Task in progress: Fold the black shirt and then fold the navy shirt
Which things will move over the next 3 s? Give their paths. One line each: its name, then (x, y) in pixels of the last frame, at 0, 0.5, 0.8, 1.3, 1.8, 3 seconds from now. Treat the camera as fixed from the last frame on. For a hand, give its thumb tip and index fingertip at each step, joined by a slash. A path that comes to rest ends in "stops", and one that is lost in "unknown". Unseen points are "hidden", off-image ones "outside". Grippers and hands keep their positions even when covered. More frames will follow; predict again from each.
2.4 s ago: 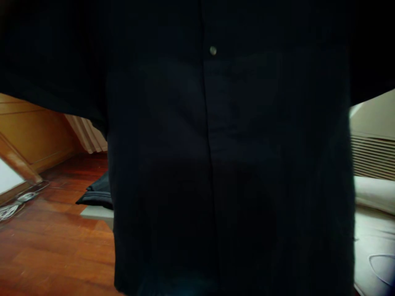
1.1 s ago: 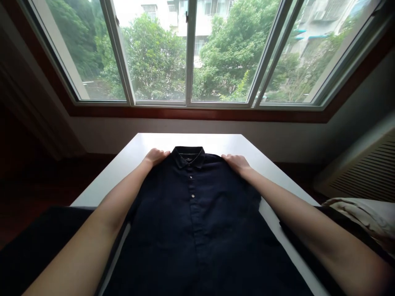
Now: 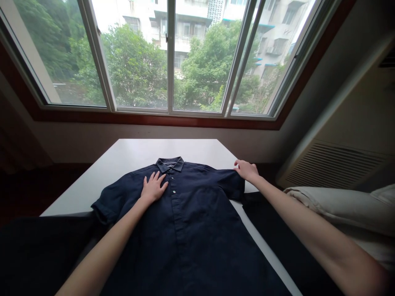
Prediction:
right hand: (235, 168)/(235, 166) (259, 259)/(257, 250) unknown

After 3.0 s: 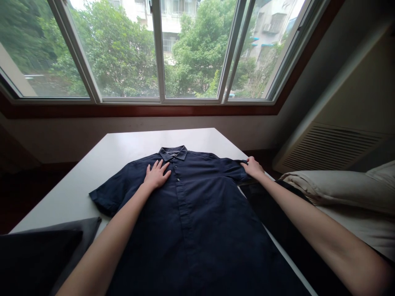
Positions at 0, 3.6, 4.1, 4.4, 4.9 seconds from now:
navy short-sleeved button shirt: (185, 222) (193, 212) (190, 217) stops
left hand: (170, 171)/(169, 164) (106, 190)/(95, 177) (109, 186)/(118, 169) (126, 199)/(128, 169) (110, 203)/(119, 186)
right hand: (243, 162)/(247, 161) (111, 233)/(113, 213) (117, 223)/(122, 202) (125, 211)/(132, 192) (131, 200)/(135, 188)

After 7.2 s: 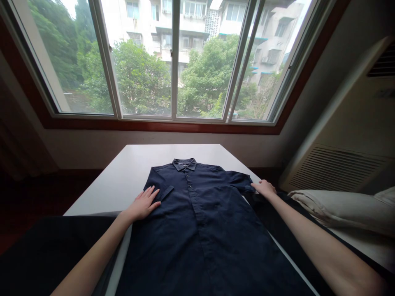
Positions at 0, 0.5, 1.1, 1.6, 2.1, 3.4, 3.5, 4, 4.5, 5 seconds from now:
navy short-sleeved button shirt: (199, 229) (198, 226) (198, 225) (197, 227) (198, 227) (196, 213) (196, 213) (196, 220) stops
right hand: (253, 183)/(257, 182) (249, 183)/(254, 180) (244, 173)/(245, 173) (222, 180)/(219, 178) (226, 182)/(223, 181) (219, 167)/(216, 168) (217, 171)/(215, 171) (223, 191)/(218, 187) (217, 180)/(214, 178) (222, 186)/(221, 179)

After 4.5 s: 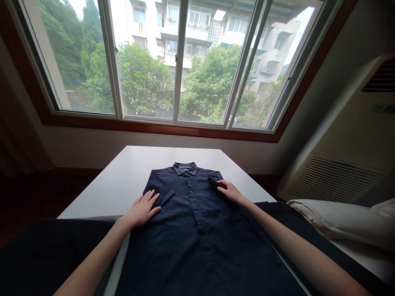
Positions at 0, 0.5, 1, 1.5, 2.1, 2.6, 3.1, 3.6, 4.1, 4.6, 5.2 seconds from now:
navy short-sleeved button shirt: (197, 230) (197, 230) (198, 229) (197, 229) (197, 229) (194, 227) (190, 222) (190, 222) (188, 223) (199, 226) (208, 226)
right hand: (219, 187)/(216, 184) (223, 192)/(221, 185) (221, 181)/(222, 176) (216, 182)/(218, 176) (218, 177)/(216, 173) (156, 178)/(155, 175) (147, 178)/(151, 173) (149, 173)/(151, 172) (155, 171)/(155, 171) (173, 170)/(169, 166) (180, 176)/(176, 172)

